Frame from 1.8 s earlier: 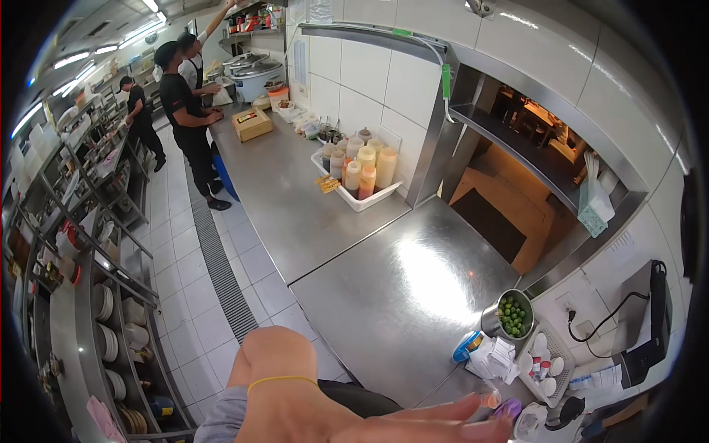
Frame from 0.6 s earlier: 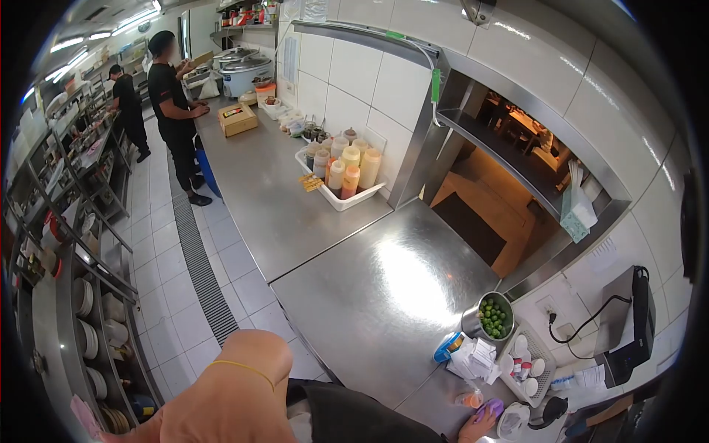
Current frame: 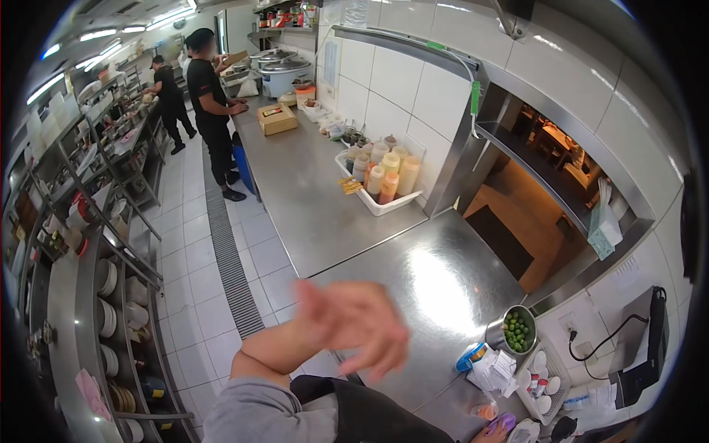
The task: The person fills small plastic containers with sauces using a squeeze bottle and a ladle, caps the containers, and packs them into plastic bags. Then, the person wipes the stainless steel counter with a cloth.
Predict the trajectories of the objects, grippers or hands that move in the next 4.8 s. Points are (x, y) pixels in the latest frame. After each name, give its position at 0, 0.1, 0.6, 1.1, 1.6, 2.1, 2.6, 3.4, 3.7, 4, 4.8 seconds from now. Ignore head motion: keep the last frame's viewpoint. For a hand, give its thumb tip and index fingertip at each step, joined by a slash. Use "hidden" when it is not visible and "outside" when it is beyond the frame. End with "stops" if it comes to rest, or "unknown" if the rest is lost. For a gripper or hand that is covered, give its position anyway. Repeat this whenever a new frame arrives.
left hand: (298, 275)/(396, 327) (387, 285)/(427, 307) (389, 336)/(384, 336) (389, 333)/(377, 340) (386, 331)/(384, 322) (386, 334)/(386, 325) (386, 334)/(386, 330) stops

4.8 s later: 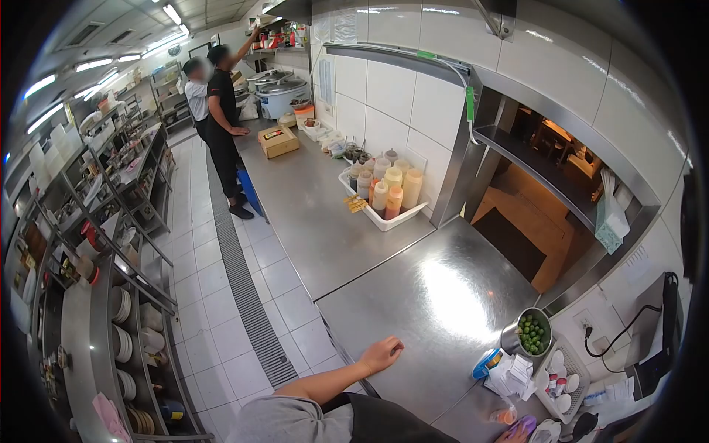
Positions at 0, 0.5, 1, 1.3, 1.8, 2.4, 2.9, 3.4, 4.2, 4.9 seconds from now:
purple cloth: (524, 426) (525, 427) (524, 427) (523, 428) (523, 427) (523, 428) (523, 427) (517, 426) (384, 363) (340, 304)
left hand: (399, 351)/(400, 348) (400, 350)/(400, 347) (403, 348)/(400, 347) (403, 348)/(400, 347) (403, 346)/(398, 346) (400, 345)/(395, 346) (407, 388)/(398, 364) outside (305, 437)/(301, 432) (281, 440)/(281, 442)
right hand: (511, 430)/(523, 420) (512, 429)/(523, 419) (511, 430)/(524, 420) (510, 430)/(523, 418) (508, 434)/(523, 423) (509, 434)/(523, 423) (510, 433)/(524, 420) (502, 432)/(514, 420) (365, 366)/(379, 342) (330, 297)/(348, 286)

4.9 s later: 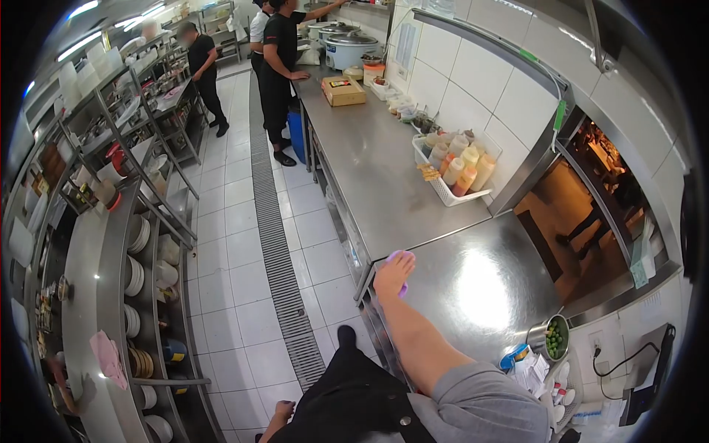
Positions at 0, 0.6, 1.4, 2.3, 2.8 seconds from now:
purple cloth: (399, 269) (499, 318) (397, 203) (460, 242) (379, 203)
left hand: (296, 400)/(295, 402) (271, 372)/(269, 375) (280, 320)/(274, 325) (287, 293)/(281, 292) (275, 318)/(269, 322)
right hand: (391, 261)/(411, 253) (504, 312)/(515, 311) (384, 195)/(399, 187) (451, 237)/(467, 237) (366, 203)/(376, 188)

